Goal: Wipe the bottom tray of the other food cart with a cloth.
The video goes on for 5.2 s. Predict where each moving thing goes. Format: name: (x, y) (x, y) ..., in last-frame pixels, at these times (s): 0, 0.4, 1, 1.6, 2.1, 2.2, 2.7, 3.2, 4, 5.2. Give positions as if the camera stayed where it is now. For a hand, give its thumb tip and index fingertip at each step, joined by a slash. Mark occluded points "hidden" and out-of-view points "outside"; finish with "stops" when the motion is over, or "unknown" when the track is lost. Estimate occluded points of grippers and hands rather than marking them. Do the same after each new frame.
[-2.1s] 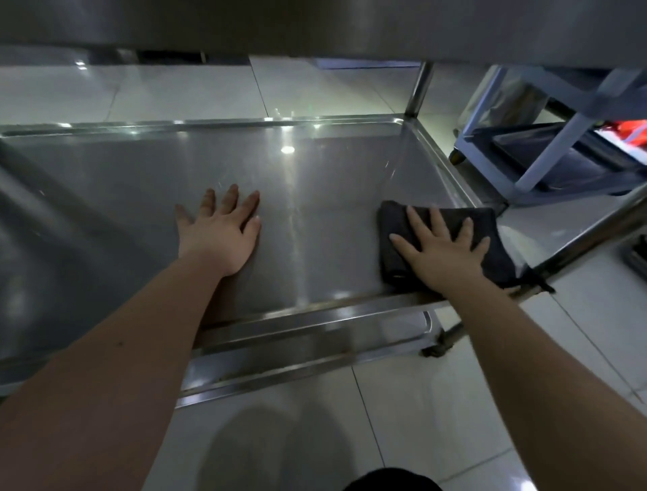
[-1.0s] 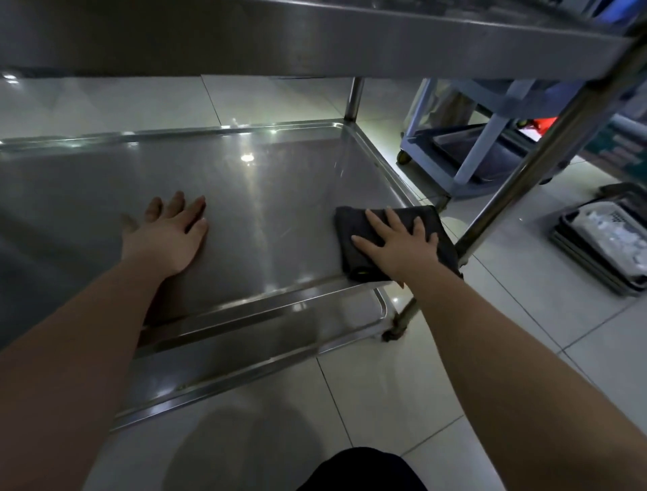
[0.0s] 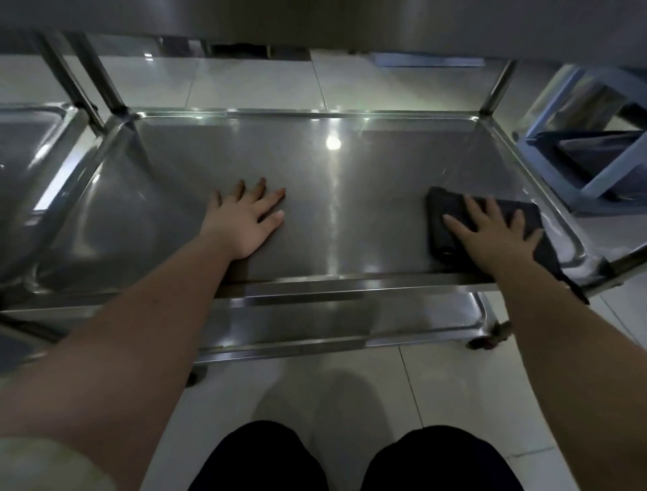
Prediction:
dark folded cloth: (487, 233) (360, 233) (315, 237) (182, 231) (231, 240) (184, 242) (204, 249) (222, 257) (282, 251) (491, 361)
left hand: (280, 212)/(282, 187) (271, 207)/(279, 185) (252, 184)/(254, 166) (223, 225)/(214, 192) (280, 242)/(268, 205) (228, 241)/(218, 200) (248, 256)/(238, 212) (276, 263)/(259, 220) (320, 245)/(312, 213) (452, 368)/(477, 359)
right hand: (445, 219)/(466, 196) (325, 241)/(336, 202) (273, 225)/(293, 199) (330, 230)/(344, 201) (295, 237)/(292, 209) (285, 232)/(287, 205) (280, 232)/(284, 203) (282, 231)/(285, 203) (324, 207)/(313, 192) (547, 388)/(525, 370)

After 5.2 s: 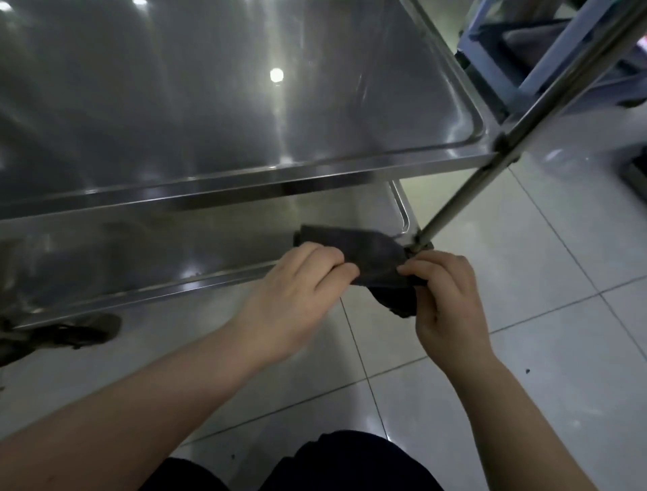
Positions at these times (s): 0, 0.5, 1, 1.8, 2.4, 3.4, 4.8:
dark folded cloth: (366, 260) (360, 230) (353, 223) (379, 218) (363, 199) (326, 223) (282, 225)
left hand: (324, 274)/(346, 259) (328, 210)/(331, 193) (286, 215)/(284, 195) (288, 215)/(285, 195) (288, 215)/(284, 194) (277, 212)/(277, 191) (231, 222)/(232, 202)
right hand: (424, 279)/(403, 264) (385, 207)/(379, 185) (331, 239)/(335, 210) (357, 228)/(365, 202) (335, 207)/(344, 179) (298, 233)/(301, 203) (251, 237)/(258, 207)

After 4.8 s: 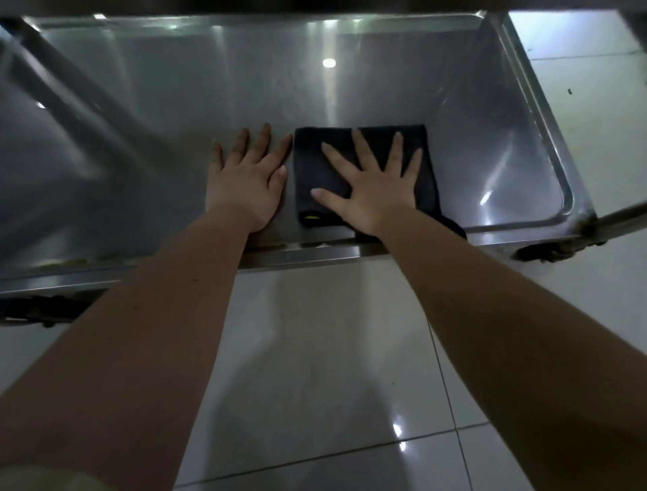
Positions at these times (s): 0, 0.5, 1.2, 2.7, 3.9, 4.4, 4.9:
dark folded cloth: (364, 177) (426, 191) (357, 193) (412, 183) (252, 203) (68, 207) (171, 179)
left hand: (281, 165)/(286, 131) (284, 168)/(287, 136) (167, 183)/(169, 150) (171, 185)/(172, 150) (239, 184)/(241, 144) (119, 200)/(103, 162) (225, 180)/(213, 140)
right hand: (314, 192)/(326, 144) (376, 205)/(395, 154) (309, 211)/(326, 155) (368, 192)/(392, 147) (278, 169)/(293, 139) (261, 195)/(279, 157) (268, 192)/(279, 158)

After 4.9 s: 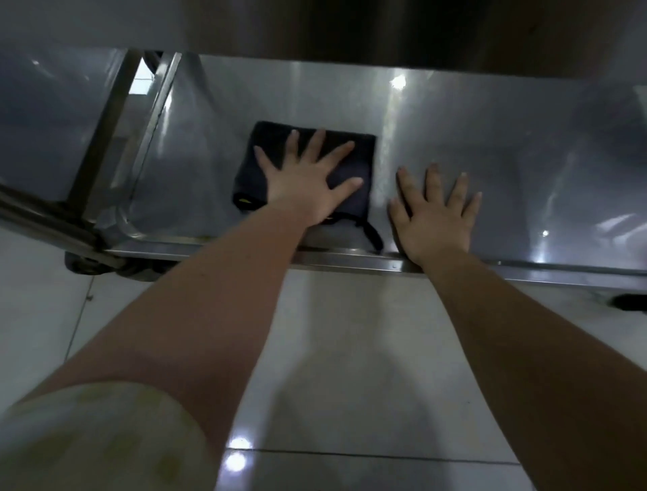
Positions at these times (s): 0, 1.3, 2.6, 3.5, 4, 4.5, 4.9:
dark folded cloth: (306, 172) (274, 196) (224, 214) (197, 223) (303, 228) (449, 229) (467, 232)
left hand: (356, 180)/(348, 142) (326, 197)/(313, 160) (280, 228)/(262, 179) (254, 227)/(237, 182) (365, 240)/(344, 191) (514, 251)/(494, 198) (402, 207)/(397, 172)
right hand: (393, 197)/(404, 167) (371, 214)/(377, 176) (366, 219)/(375, 177) (368, 219)/(377, 178) (496, 232)/(498, 198) (526, 209)/(528, 183) (421, 224)/(425, 186)

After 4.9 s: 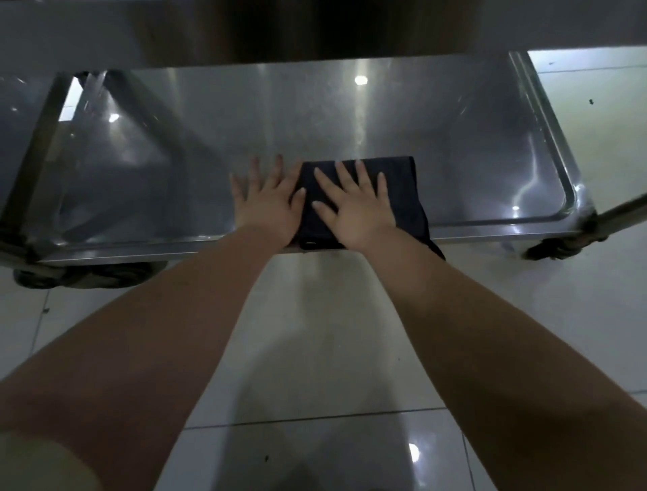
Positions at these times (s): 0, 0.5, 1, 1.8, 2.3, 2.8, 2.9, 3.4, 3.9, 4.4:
dark folded cloth: (361, 202) (496, 189) (482, 181) (360, 207) (318, 230) outside hidden hidden hidden hidden
left hand: (300, 188)/(295, 158) (296, 200)/(289, 168) (291, 198)/(288, 167) (334, 182)/(331, 143) (281, 220)/(280, 213) outside unknown
right hand: (317, 200)/(321, 167) (450, 180)/(467, 151) (440, 177)/(454, 145) (381, 184)/(383, 165) (361, 215)/(351, 198) (22, 192)/outside unknown

